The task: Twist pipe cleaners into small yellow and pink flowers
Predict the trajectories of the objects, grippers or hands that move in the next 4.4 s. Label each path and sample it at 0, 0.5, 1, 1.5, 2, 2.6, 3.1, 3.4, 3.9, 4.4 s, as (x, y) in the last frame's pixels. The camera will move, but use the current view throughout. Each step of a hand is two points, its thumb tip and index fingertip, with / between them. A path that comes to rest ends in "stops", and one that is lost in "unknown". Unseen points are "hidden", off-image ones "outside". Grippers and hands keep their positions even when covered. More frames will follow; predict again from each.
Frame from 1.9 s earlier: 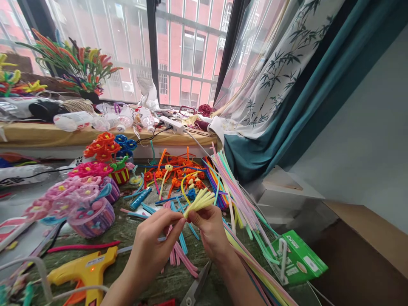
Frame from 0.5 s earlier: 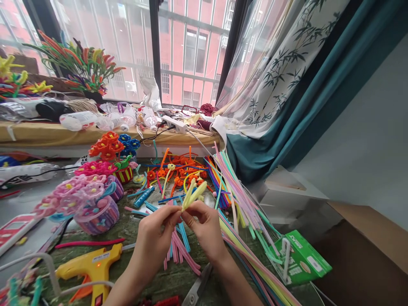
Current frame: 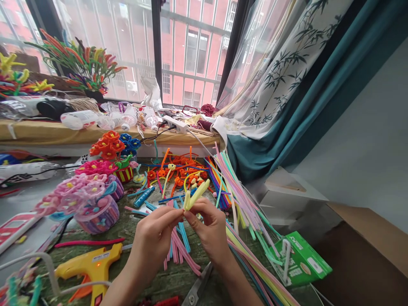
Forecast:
bunch of pale yellow pipe cleaners: (191, 201) (184, 206) (183, 207) (184, 208) (186, 210) (189, 209) (185, 210) (179, 211) (184, 212) (184, 210)
left hand: (179, 215)/(186, 218) (178, 215)/(179, 220) (177, 217)/(184, 219) (174, 218)/(181, 215) (177, 219)/(184, 216) (181, 223)/(199, 221) (175, 213)/(179, 209) (178, 212)/(176, 216) (182, 215)/(181, 219) (180, 213)/(179, 212)
right hand: (185, 213)/(184, 215) (181, 217)/(182, 219) (181, 217)/(182, 221) (181, 217)/(182, 220) (183, 215)/(185, 218) (186, 216)/(188, 219) (187, 212)/(185, 218) (185, 214)/(183, 215) (187, 211)/(187, 219) (195, 202)/(194, 206)

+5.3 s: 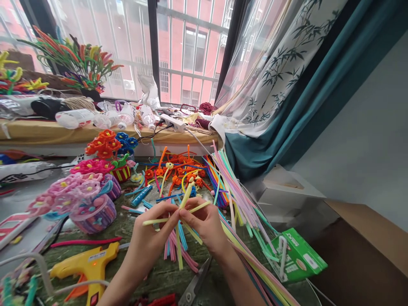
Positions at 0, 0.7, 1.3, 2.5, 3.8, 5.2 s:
right hand: (180, 212)/(182, 210) (184, 207)/(187, 214) (186, 213)/(178, 215) (184, 218)/(186, 213) (182, 214)/(178, 215) (186, 217)/(185, 222)

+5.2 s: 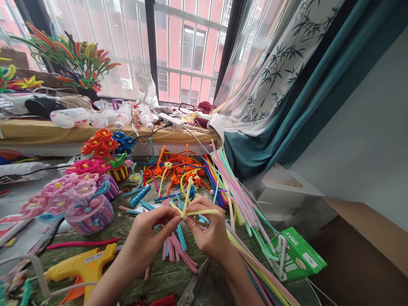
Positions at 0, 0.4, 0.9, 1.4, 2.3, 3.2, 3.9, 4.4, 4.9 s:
left hand: (181, 219)/(180, 225) (181, 218)/(181, 222) (178, 219)/(182, 218) (177, 217)/(181, 219) (178, 219)/(182, 219) (176, 218)/(183, 218) (172, 213)/(173, 214) (185, 217)/(186, 221) (173, 213)/(175, 208)
right hand: (185, 217)/(183, 222) (185, 216)/(185, 222) (184, 215)/(185, 224) (183, 215)/(186, 225) (184, 215)/(186, 224) (183, 215)/(182, 222) (191, 204)/(185, 208) (178, 221)/(171, 212) (177, 218)/(176, 238)

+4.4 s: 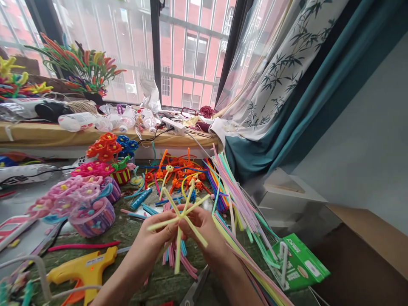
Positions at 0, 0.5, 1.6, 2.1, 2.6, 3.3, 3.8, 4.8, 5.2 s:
left hand: (186, 221)/(187, 225) (175, 216)/(177, 212) (147, 205)/(145, 203) (173, 219)/(175, 214) (169, 221)/(175, 223) (185, 238)/(171, 249) (180, 224)/(170, 236) (180, 218)/(176, 222) (184, 220)/(183, 224)
right hand: (179, 225)/(172, 216) (179, 222)/(177, 243) (181, 220)/(182, 221) (182, 217)/(182, 217) (190, 215)/(182, 216) (181, 222)/(182, 226) (184, 218)/(185, 226) (179, 221)/(184, 222) (177, 219)/(179, 224)

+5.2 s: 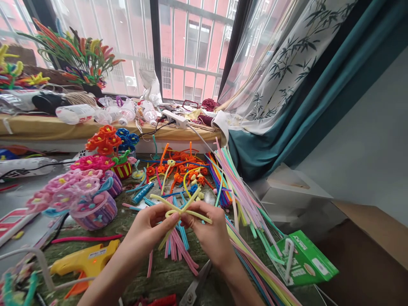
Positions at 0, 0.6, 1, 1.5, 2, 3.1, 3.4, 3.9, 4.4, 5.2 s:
bunch of pale yellow pipe cleaners: (180, 213) (186, 216) (186, 209) (189, 217) (195, 215) (193, 216) (187, 220) (191, 202) (182, 210) (174, 219)
left hand: (186, 215)/(184, 219) (173, 228)/(188, 225) (187, 205)/(183, 222) (189, 214)/(186, 222) (184, 231)/(195, 225) (186, 228)/(190, 226) (180, 219)/(181, 225) (175, 213)/(174, 204) (173, 214)/(173, 212) (162, 216)/(168, 225)
right hand: (179, 215)/(181, 219) (186, 218)/(187, 223) (195, 211)/(187, 212) (200, 217)/(187, 219) (192, 217)/(194, 219) (189, 219)/(192, 222) (184, 222)/(188, 224) (192, 202)/(193, 205) (194, 210)/(181, 215) (179, 244)/(166, 227)

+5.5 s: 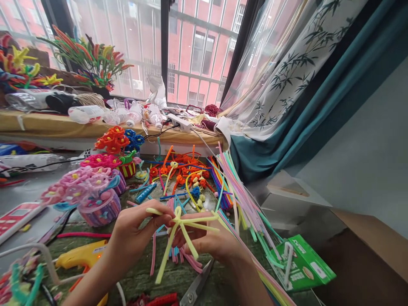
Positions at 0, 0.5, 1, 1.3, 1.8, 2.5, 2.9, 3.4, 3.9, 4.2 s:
bunch of pale yellow pipe cleaners: (178, 221) (180, 219) (181, 225) (181, 229) (183, 223) (180, 220) (183, 214) stops
left hand: (169, 215)/(172, 225) (174, 222)/(178, 224) (178, 232)/(176, 240) (180, 235)/(173, 247) (179, 222)/(170, 234) (174, 220)/(165, 232) (180, 219)/(175, 223) (180, 219)/(176, 223) (180, 221)/(178, 222) (180, 216)/(177, 223)
right hand: (183, 255)/(169, 233) (179, 224)/(177, 223) (179, 228)/(180, 228) (176, 236)/(177, 233) (182, 217)/(182, 219) (183, 216)/(180, 221) (184, 215)/(183, 215) stops

